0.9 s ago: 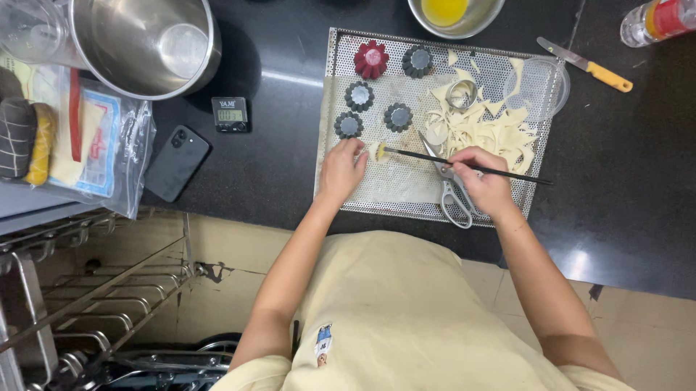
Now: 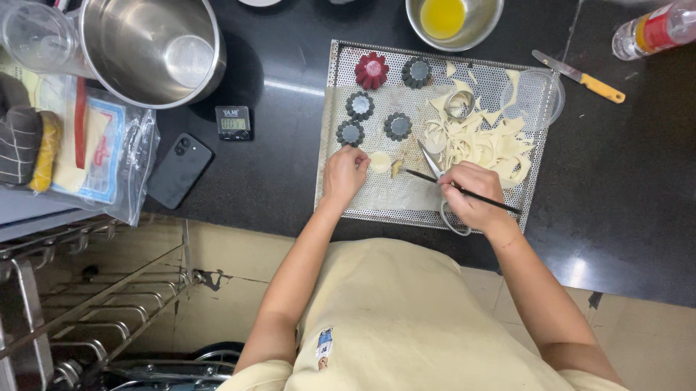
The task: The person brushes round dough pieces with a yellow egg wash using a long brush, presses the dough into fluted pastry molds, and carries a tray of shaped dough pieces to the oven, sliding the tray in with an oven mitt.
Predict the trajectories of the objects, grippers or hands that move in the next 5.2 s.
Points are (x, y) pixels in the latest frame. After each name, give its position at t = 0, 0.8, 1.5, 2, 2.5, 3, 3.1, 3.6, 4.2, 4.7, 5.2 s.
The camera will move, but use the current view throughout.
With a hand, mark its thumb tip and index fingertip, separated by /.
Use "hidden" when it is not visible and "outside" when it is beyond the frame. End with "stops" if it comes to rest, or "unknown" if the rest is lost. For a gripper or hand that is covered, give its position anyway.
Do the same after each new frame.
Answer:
long black pastry brush: (457, 189) (455, 94) (470, 112) (470, 164) (465, 165) (481, 135) (483, 134) (483, 135) (484, 139) (481, 130) (482, 128)
round dough piece: (380, 162) (388, 161) (398, 127) (410, 138) (390, 110) (422, 134) (421, 135) (433, 139) (411, 120) stops
dark gray fluted mold: (398, 126) (398, 126) (398, 126) (408, 136) (394, 107) (422, 124) (420, 126) (427, 132) (406, 110) stops
dark gray fluted mold: (416, 72) (417, 71) (434, 91) (439, 146) (402, 176) stops
left hand: (367, 162)/(365, 161) (387, 164)/(383, 155) (399, 125)/(392, 115) (410, 142)/(397, 123) (397, 119)/(392, 89) (416, 135)/(416, 101) (418, 138)/(415, 102) (399, 131)/(417, 107) (383, 122)/(386, 92) stops
right hand: (440, 185)/(439, 183) (404, 89)/(431, 64) (417, 109)/(444, 84) (429, 165)/(446, 142) (419, 164)/(427, 133) (435, 134)/(431, 122) (436, 135)/(431, 122) (422, 145)/(430, 117) (422, 131)/(432, 111) (430, 123)/(434, 120) (429, 124)/(436, 121)

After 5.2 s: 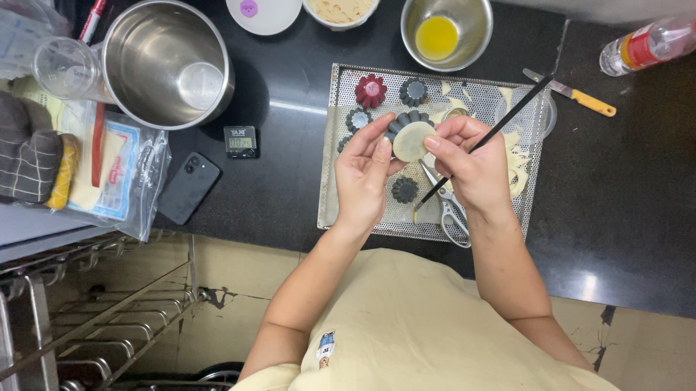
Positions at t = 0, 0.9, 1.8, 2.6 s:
long black pastry brush: (481, 143) (477, 153) (470, 149) (467, 147)
dark gray fluted mold: (410, 131) (413, 137) (413, 144) (414, 146)
right hand: (431, 140)/(437, 137) (420, 158)/(429, 120) (421, 146)/(424, 124) (409, 151)/(417, 124)

